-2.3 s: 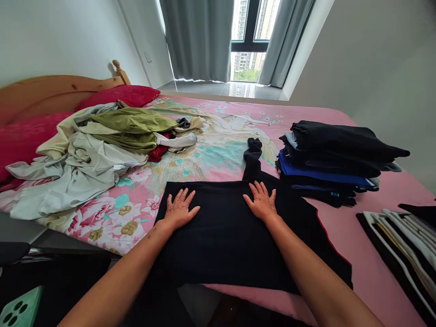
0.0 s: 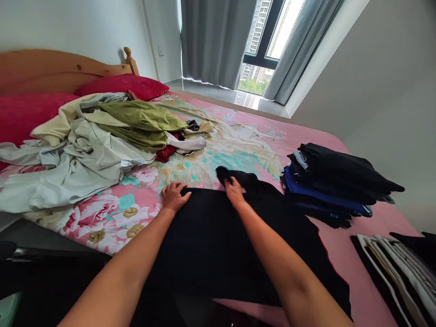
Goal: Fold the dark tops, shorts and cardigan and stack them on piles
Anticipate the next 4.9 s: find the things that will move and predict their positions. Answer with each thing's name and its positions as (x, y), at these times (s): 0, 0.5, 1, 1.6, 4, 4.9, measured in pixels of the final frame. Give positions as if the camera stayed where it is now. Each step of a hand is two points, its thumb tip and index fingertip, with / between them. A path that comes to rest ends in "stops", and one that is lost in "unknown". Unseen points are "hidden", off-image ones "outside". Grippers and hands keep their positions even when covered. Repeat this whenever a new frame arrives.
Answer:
dark cardigan with red trim: (228, 238) (249, 261) (256, 271) (266, 283) (252, 264) (274, 283)
left hand: (190, 192)/(187, 185) (189, 192)/(189, 186) (168, 244)/(180, 236) (206, 246)/(207, 225) outside outside
right hand: (226, 181)/(225, 180) (360, 240)/(345, 223) unknown

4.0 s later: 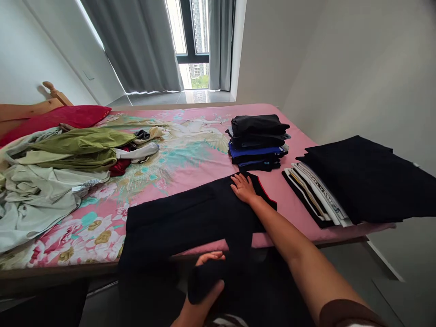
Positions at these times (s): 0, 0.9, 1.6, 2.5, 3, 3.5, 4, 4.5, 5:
dark cardigan with red trim: (198, 220) (206, 226) (201, 230) (200, 236) (201, 231) (208, 220) (207, 220) (210, 214) (199, 218)
left hand: (220, 278)/(220, 263) (242, 314)/(248, 301) (243, 299)/(247, 293) outside/(250, 322) (170, 210)/(174, 209) (150, 214)/(149, 218) (132, 223)/(136, 216) (163, 224)/(159, 211) (164, 225)/(159, 211)
right hand: (232, 185)/(231, 177) (270, 233)/(266, 229) (260, 313)/(251, 293) (273, 311)/(260, 306) (262, 304)/(259, 303) (247, 297)/(247, 295) (238, 276)/(239, 274) (168, 225)/(170, 212) (215, 196)/(227, 185)

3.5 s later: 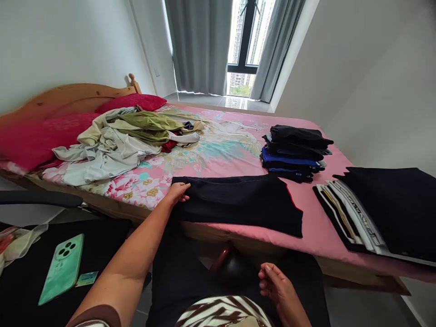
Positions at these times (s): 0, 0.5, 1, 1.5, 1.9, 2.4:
dark cardigan with red trim: (235, 202) (235, 202) (239, 197) (227, 198) (225, 199) (228, 202)
left hand: (192, 181)/(189, 185) (179, 183)/(181, 180) (197, 194)/(196, 184) (197, 195)/(195, 184) (198, 189)/(194, 178) (198, 192)/(194, 181)
right hand: (264, 265)/(262, 268) (260, 246)/(258, 249) (208, 192)/(209, 184) (246, 184)/(256, 179) (244, 179)/(254, 176) (231, 182)/(237, 174)

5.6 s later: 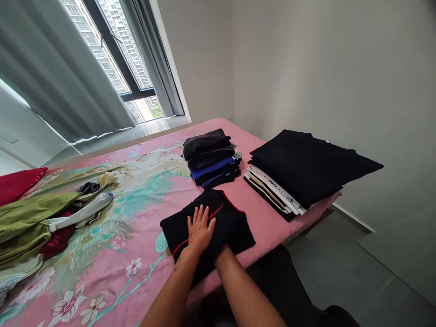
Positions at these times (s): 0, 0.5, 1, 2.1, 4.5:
dark cardigan with red trim: (208, 227) (209, 227) (207, 231) (202, 240) (179, 274)
left hand: (214, 220)/(208, 207) (218, 217)/(213, 205) (218, 219)/(212, 207) (172, 236)/(162, 231) (151, 309)/(157, 293)

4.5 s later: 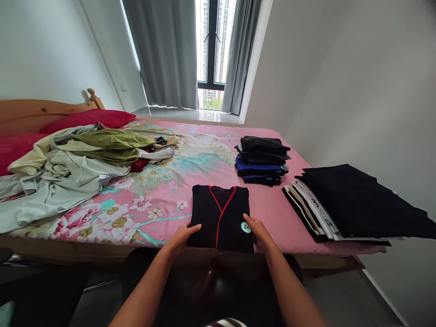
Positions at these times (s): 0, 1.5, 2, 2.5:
left hand: (203, 224)/(203, 220) (196, 202)/(198, 205) (197, 199)/(197, 208) (199, 212)/(196, 217)
right hand: (244, 215)/(241, 220) (248, 206)/(246, 213) (250, 204)/(246, 212) (248, 215)/(249, 221)

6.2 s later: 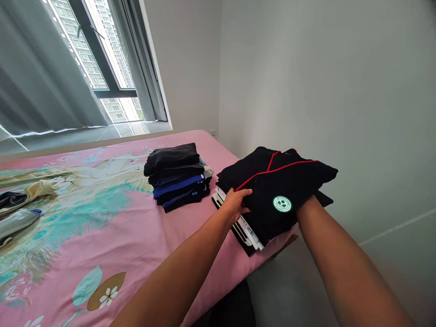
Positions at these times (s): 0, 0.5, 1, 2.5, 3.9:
left hand: (253, 191)/(245, 186) (252, 189)/(239, 185) (111, 283)/(110, 269) (93, 313)/(88, 294) outside

